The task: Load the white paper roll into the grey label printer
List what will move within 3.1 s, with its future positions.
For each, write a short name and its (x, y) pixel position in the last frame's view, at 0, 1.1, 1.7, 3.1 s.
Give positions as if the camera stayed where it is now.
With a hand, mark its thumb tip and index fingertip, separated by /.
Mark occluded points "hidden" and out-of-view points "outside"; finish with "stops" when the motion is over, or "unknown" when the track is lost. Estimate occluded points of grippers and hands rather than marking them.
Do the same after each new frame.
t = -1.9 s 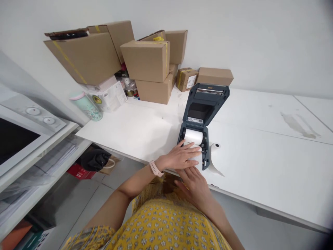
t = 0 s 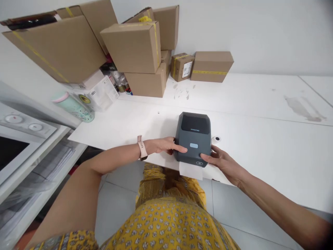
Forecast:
left hand: (187, 151)/(186, 146) (195, 167)/(192, 182) (193, 166)/(191, 180) (174, 136)/(172, 123)
right hand: (200, 152)/(199, 144) (205, 158)/(197, 146) (193, 149)/(193, 151) (218, 145)/(217, 123)

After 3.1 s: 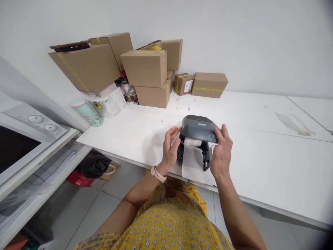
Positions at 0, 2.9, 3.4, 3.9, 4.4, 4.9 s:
grey label printer: (197, 138) (196, 132) stops
small white paper roll: hidden (232, 149) (190, 142) (190, 147) stops
left hand: (178, 138)/(177, 128) (180, 142)/(181, 132) stops
right hand: (216, 146)/(214, 128) (238, 151)/(228, 140) (189, 143)/(185, 139) (189, 146)/(185, 144) (188, 156)/(185, 148) (191, 170)/(186, 156)

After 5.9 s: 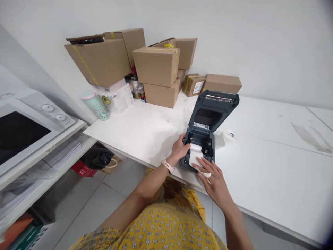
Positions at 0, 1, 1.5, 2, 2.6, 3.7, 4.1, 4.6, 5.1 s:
grey label printer: (203, 133) (203, 134) (203, 141) (201, 149) (200, 148) (200, 146) (201, 146) (203, 147) (203, 138)
left hand: (188, 145)/(188, 134) (195, 165)/(181, 145) (194, 169)/(178, 148) (187, 161)/(175, 145) (192, 157)/(186, 146) (197, 175)/(195, 185) (181, 155)/(182, 149) (186, 154)/(184, 141) (189, 144)/(187, 133)
right hand: (199, 173)/(193, 163) (245, 146)/(242, 129) (238, 111)/(223, 110) unknown

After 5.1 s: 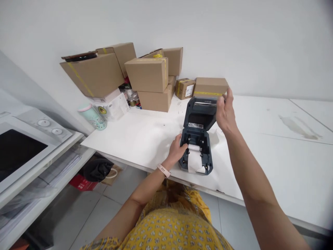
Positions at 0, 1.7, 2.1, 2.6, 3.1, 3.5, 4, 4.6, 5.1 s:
grey label printer: (198, 137) (199, 134) (198, 134) (199, 133) (198, 129) (197, 130) stops
wide white paper roll: (221, 133) (221, 133) (224, 135) (259, 128) (193, 141) stops
small white paper roll: (194, 148) hidden (221, 152) stops

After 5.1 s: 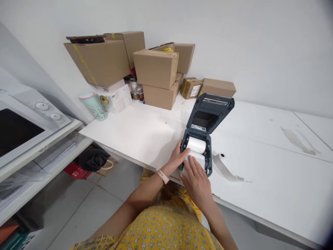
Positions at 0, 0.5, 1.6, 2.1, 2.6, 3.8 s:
grey label printer: (200, 135) (201, 134) (200, 137) (198, 151) (197, 150) (198, 148)
left hand: (188, 147)/(185, 139) (196, 160)/(193, 145) (200, 197)/(203, 178) (192, 191)/(199, 188) unknown
right hand: (182, 173)/(183, 158) (189, 180)/(184, 169) (244, 97)/(226, 96) (210, 172)/(206, 162) (209, 165)/(210, 156) (204, 157)/(202, 154)

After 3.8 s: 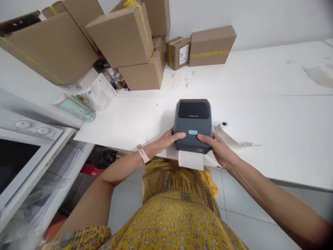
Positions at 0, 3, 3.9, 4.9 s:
grey label printer: (193, 125) (192, 130) (195, 132) (193, 123)
left hand: (187, 134)/(187, 129) (188, 162)/(190, 160) (174, 146)/(169, 133) (172, 117)/(170, 106)
right hand: (198, 135)/(198, 131) (195, 140)/(190, 134) (196, 144)/(217, 127) (223, 92)/(233, 60)

